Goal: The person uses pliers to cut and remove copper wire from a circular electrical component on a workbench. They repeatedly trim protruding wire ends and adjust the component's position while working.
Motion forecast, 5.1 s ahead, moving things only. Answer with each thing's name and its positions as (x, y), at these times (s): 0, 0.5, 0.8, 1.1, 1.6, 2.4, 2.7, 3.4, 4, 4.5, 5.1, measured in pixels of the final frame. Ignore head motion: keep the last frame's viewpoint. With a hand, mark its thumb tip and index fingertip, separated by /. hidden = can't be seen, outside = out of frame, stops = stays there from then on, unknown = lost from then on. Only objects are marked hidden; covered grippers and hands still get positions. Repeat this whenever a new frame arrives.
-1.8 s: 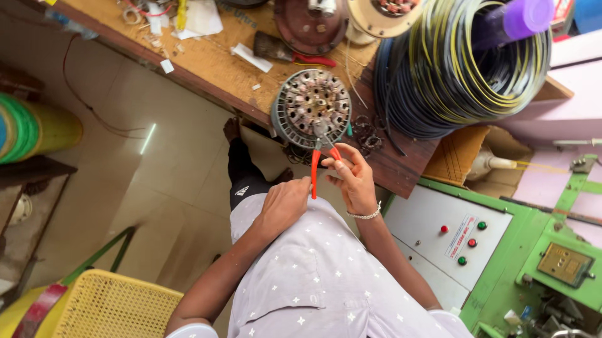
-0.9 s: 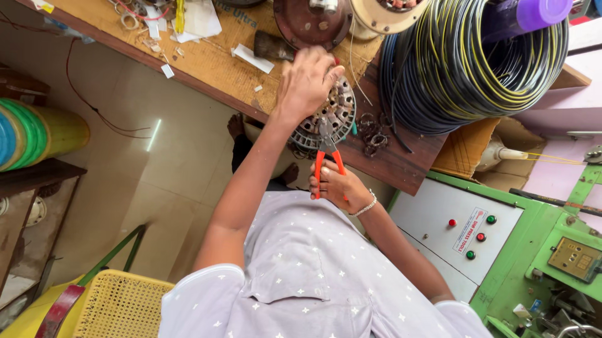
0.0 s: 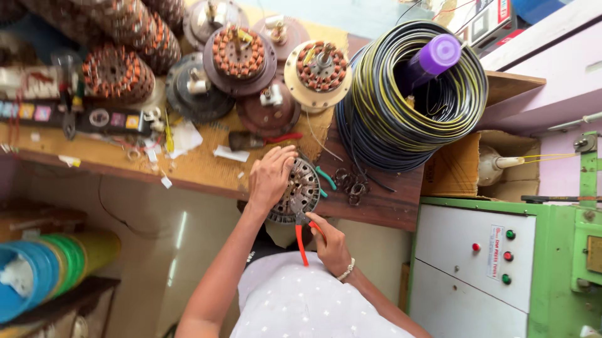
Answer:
round motor stator with shaft: (293, 186) (292, 185) (291, 182) (292, 187) (299, 179) (296, 179) (293, 177) (299, 177) (295, 169) (301, 181) (313, 189)
red-handled cutting pliers: (303, 223) (303, 218) (300, 214) (299, 219) (304, 224) (397, 213) (398, 208) (404, 197) stops
left hand: (293, 158)/(296, 153) (294, 155)/(297, 153) (296, 154)/(298, 152) (300, 156)/(301, 153) (300, 158)/(304, 147) (314, 189)/(297, 162) (309, 213)/(305, 159) (323, 209)/(300, 161) (176, 217)/(161, 206) (180, 180)/(186, 181) (182, 146)/(170, 144)
right hand: (314, 227)/(310, 211) (313, 226)/(312, 220) (309, 224)/(299, 231) (306, 227)/(293, 235) (298, 240)/(298, 239) (387, 213)/(400, 202) (391, 208)/(409, 198) (355, 186)/(329, 187) (301, 172)/(300, 168) (316, 190)/(315, 182) (333, 240)/(330, 239)

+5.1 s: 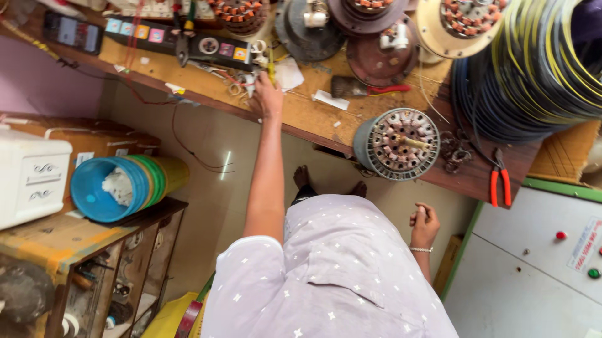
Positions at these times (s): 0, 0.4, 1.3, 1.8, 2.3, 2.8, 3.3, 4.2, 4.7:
teal-handled pliers: (440, 137) (440, 137) (440, 137) (440, 137) (464, 147) (493, 159) (480, 191) (456, 190) (486, 192)
left hand: (277, 80)/(266, 77) (254, 97)/(258, 95) (206, 90)/(195, 89) (197, 76)/(209, 73) (352, 128)/(357, 128) (390, 128)/(391, 130) (466, 123)/(438, 123) (463, 122)/(438, 125) (442, 97)/(423, 106)
right hand: (420, 203)/(415, 201) (410, 210)/(405, 209) (399, 221)/(395, 221) (440, 236)/(434, 233) (446, 143)/(449, 125) (486, 166)/(487, 155) (462, 194)/(464, 173) (439, 190)/(445, 183) (479, 194)/(483, 185)

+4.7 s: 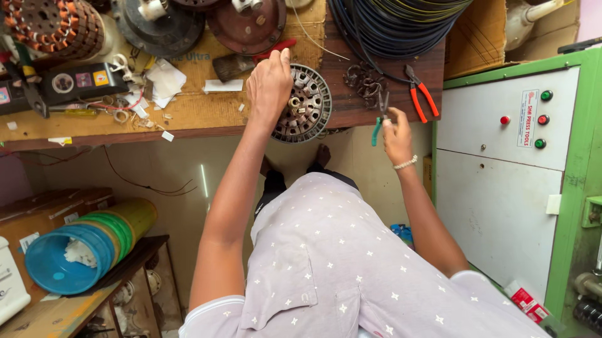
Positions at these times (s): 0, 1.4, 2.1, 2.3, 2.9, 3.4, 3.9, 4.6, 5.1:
teal-handled pliers: (382, 119) (361, 141) (330, 138) (327, 135) (319, 141) (374, 112) (328, 151) (328, 144) (368, 136)
left hand: (286, 46)/(280, 62) (299, 62)/(287, 79) (275, 53)/(274, 69) (279, 58)/(274, 73) (274, 60)/(273, 74) (277, 59)/(264, 66) (288, 65)/(279, 70) (288, 59)/(283, 67) (284, 66)/(280, 68)
right hand: (384, 121)/(387, 110) (350, 138)/(359, 140) (332, 147)/(328, 127) (328, 144)/(323, 126) (317, 142)/(320, 131) (379, 103)/(388, 97) (331, 157)/(332, 139) (324, 147)/(328, 143) (357, 134)/(366, 140)

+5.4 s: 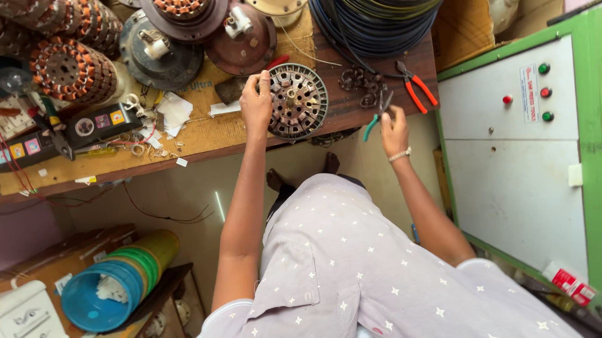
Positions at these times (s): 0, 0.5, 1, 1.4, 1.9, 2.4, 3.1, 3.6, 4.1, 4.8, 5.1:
round motor stator with shaft: (292, 99) (299, 106) (300, 105) (299, 106) (296, 102) (306, 105) stops
teal-handled pliers: (379, 115) (326, 142) (330, 146) (346, 143) (379, 110) (334, 144) (329, 152) (363, 142) (366, 134) (333, 145) (326, 145)
left hand: (266, 71)/(268, 79) (278, 70)/(278, 78) (276, 71)/(277, 81) (286, 78)/(280, 79) (266, 81)/(269, 84) (294, 79)/(296, 68) (292, 76)/(293, 74) (284, 79)/(288, 77) (284, 83)/(281, 79) (291, 83)/(295, 77) (288, 80)/(285, 58)
right hand: (383, 112)/(387, 105) (327, 147)/(326, 130) (326, 154)/(333, 151) (334, 143)/(335, 139) (384, 110)/(386, 105) (337, 150)/(335, 134) (317, 163)/(317, 160) (355, 142)/(359, 146) (372, 136)/(373, 127) (324, 149)/(335, 134) (320, 146)/(325, 136)

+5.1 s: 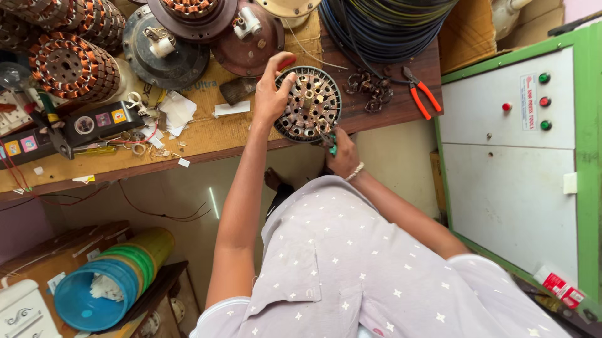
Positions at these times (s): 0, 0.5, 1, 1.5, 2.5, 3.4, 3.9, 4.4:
teal-handled pliers: (331, 142) (383, 118) (355, 135) (342, 145) (380, 111) (339, 145) (331, 147) (378, 124)
left hand: (293, 75)/(290, 52) (283, 80)/(264, 64) (289, 75)/(288, 65) (296, 78)/(299, 70) (273, 81)/(264, 73) (294, 77)/(300, 71) (293, 76)/(298, 67) (279, 74)/(269, 62)
right hand: (325, 143)/(330, 132) (371, 118)/(378, 126) (361, 145)/(364, 130) (333, 146)/(342, 132) (376, 109)/(387, 104) (328, 148)/(338, 127) (327, 144)/(328, 137) (371, 122)/(377, 123)

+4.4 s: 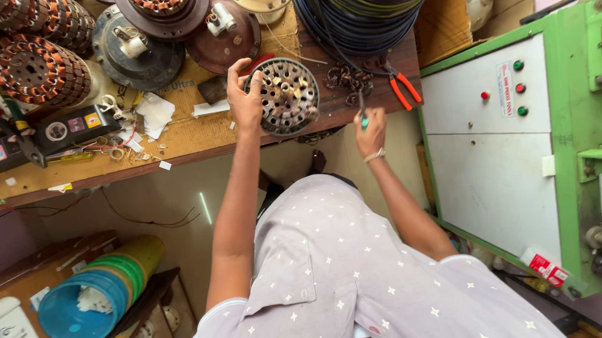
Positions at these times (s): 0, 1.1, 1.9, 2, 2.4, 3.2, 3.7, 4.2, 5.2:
teal-handled pliers: (363, 116) (323, 136) (349, 124) (353, 116) (351, 107) (314, 130) (318, 132) (358, 122) (316, 121)
left hand: (260, 72)/(248, 61) (264, 76)/(266, 65) (259, 72)/(259, 67) (259, 72)/(259, 67) (254, 73)/(243, 61) (259, 70)/(258, 58) (261, 72)/(261, 62) (263, 68)/(265, 60) (269, 60)/(272, 51)
right hand: (356, 115)/(363, 116) (313, 137)/(321, 117) (338, 122)/(342, 119) (343, 115)/(350, 117) (364, 104)/(360, 108) (313, 136)/(312, 115) (319, 132)/(318, 117) (348, 119)/(350, 117) (312, 126)/(313, 112)

